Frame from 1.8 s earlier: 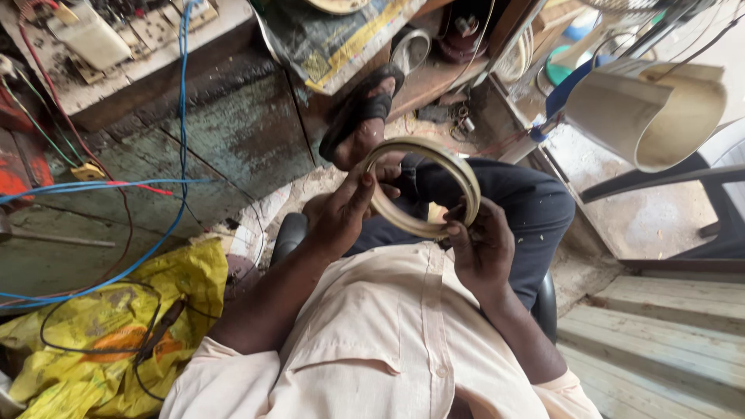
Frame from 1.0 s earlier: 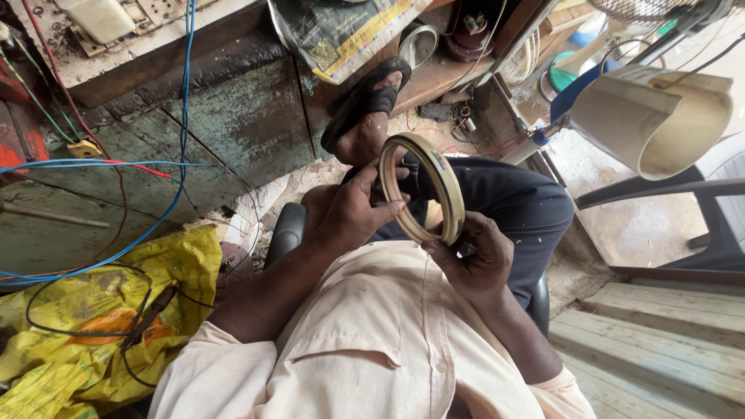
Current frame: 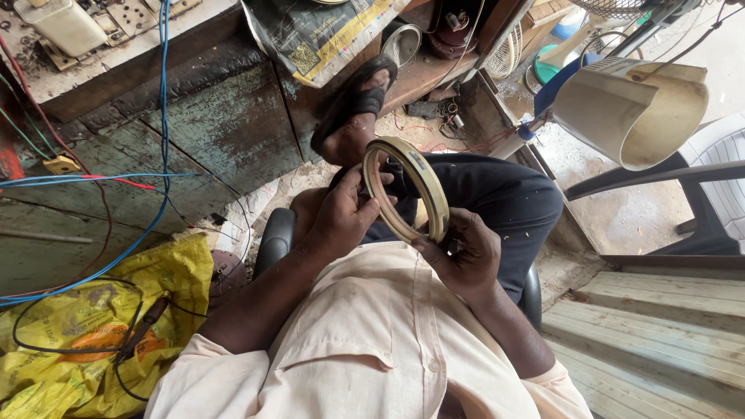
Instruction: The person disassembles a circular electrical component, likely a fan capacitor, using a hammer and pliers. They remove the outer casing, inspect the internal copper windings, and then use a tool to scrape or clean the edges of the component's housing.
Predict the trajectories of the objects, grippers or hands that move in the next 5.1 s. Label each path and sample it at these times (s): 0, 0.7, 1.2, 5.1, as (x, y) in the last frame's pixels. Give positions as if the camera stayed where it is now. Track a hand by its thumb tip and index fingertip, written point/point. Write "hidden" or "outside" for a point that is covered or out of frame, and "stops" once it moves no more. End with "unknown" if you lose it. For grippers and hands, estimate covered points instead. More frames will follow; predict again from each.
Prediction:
cream plastic ring: (405, 192) (377, 182) (384, 137) (421, 9)
left hand: (377, 202)/(379, 163) (355, 170)/(358, 167) (308, 39)/(296, 12) unknown
right hand: (416, 243)/(437, 212) (393, 225)/(411, 195) (404, 153)/(409, 137) (455, 19)/(454, 6)

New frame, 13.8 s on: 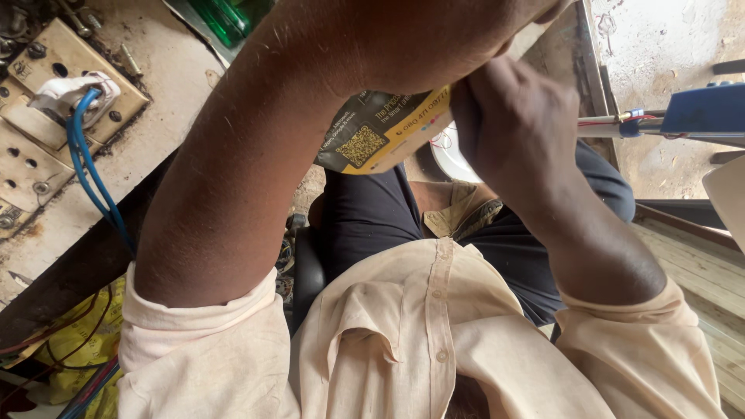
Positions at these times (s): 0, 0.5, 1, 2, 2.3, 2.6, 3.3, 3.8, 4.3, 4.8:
right hand: (465, 65)/(476, 65) (482, 49)/(495, 51) (497, 44)/(494, 25) (453, 61)/(454, 46) (492, 18)/(505, 27) (484, 30)/(493, 33) (486, 34)/(496, 35) (476, 47)/(486, 50) (506, 16)/(521, 19) (469, 52)/(482, 54)

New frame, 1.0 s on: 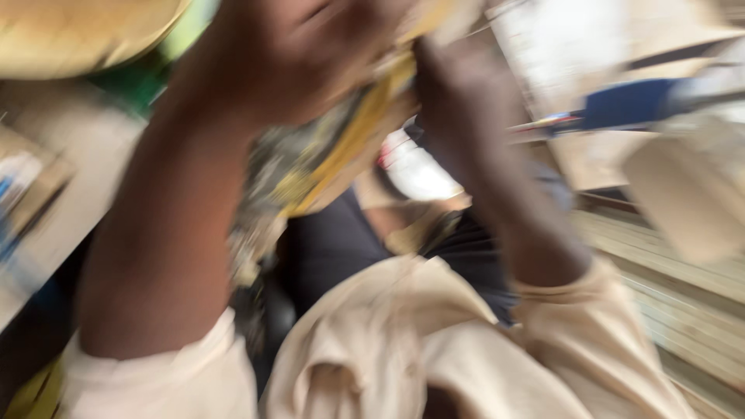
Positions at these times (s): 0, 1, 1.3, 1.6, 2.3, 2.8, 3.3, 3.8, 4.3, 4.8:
thin metal scraping blade: hidden hidden hidden hidden hidden hidden hidden hidden (382, 56) (424, 21)
right hand: (415, 66)/(407, 50) (376, 86)/(377, 72) (404, 45)/(419, 51) (396, 57)/(406, 58) (398, 60)/(409, 60) (392, 73)/(403, 74) (415, 43)/(430, 43) (387, 77)/(400, 77) (392, 75)/(403, 69) (423, 39)/(441, 46)

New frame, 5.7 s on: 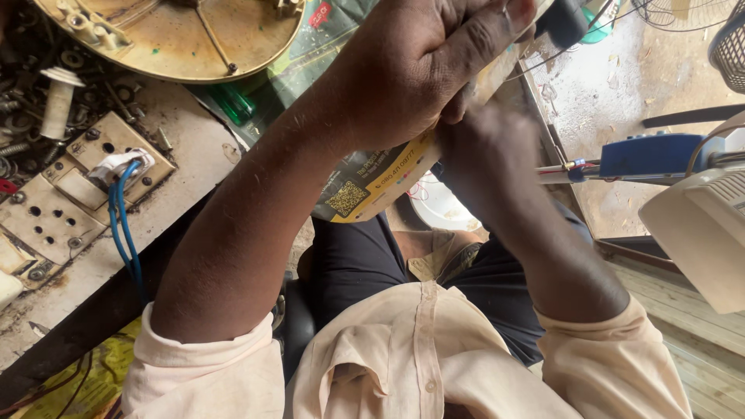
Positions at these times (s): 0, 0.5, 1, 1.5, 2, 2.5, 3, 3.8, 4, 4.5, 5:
cream plastic ring: (501, 52) (486, 61) (497, 55) (502, 46) (512, 25) (509, 25) (510, 20) (488, 9) (422, 53) (471, 30) (475, 49)
thin metal scraping blade: hidden hidden hidden hidden hidden hidden hidden (453, 110) (439, 118) (457, 79) hidden
left hand: (500, 25)/(534, 23) (497, 22)/(528, 12) (484, 23)/(492, 47) (490, 22)/(523, 22) (515, 10)/(509, 51) (507, 10)/(510, 44) (498, 13)/(506, 45) (465, 6)/(497, 1) (421, 3)/(447, 30) outside/(480, 24) (463, 17)/(468, 66)
right hand: (439, 105)/(449, 108) (440, 109)/(453, 110) (442, 109)/(453, 102) (440, 105)/(450, 110) (431, 120)/(440, 122) (436, 113)/(444, 111) (444, 106)/(454, 108) (460, 131)/(464, 122) (452, 133)/(458, 129) (462, 88)/(480, 102) (435, 98)/(447, 104)

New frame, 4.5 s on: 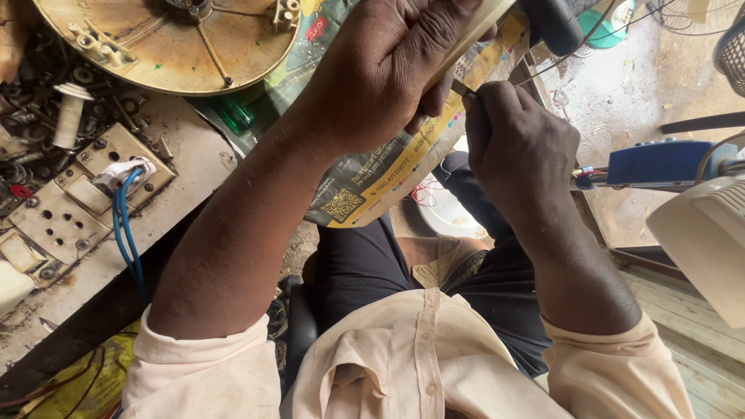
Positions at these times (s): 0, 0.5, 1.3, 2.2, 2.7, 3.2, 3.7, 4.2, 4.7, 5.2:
cream plastic ring: (468, 41) (471, 59) (468, 62) (463, 61) (464, 64) (464, 63) (461, 68) (459, 70) (430, 51) (407, 35)
left hand: (457, 10)/(478, 35) (457, 28)/(466, 75) (451, 39)/(449, 87) (449, 43)/(459, 79) (453, 43)/(467, 76) (447, 49)/(460, 84) (451, 50)/(451, 90) (453, 53)/(445, 90) (455, 34)/(446, 77) (363, 26)/(382, 49)
right hand: (466, 97)/(483, 111) (440, 106)/(451, 112) (428, 109)/(447, 113) (431, 107)/(448, 107) (439, 101)/(448, 102) (430, 107)/(449, 106) (436, 104)/(453, 104) (434, 109)/(447, 112) (436, 103)/(441, 105) (495, 208)/(500, 204)

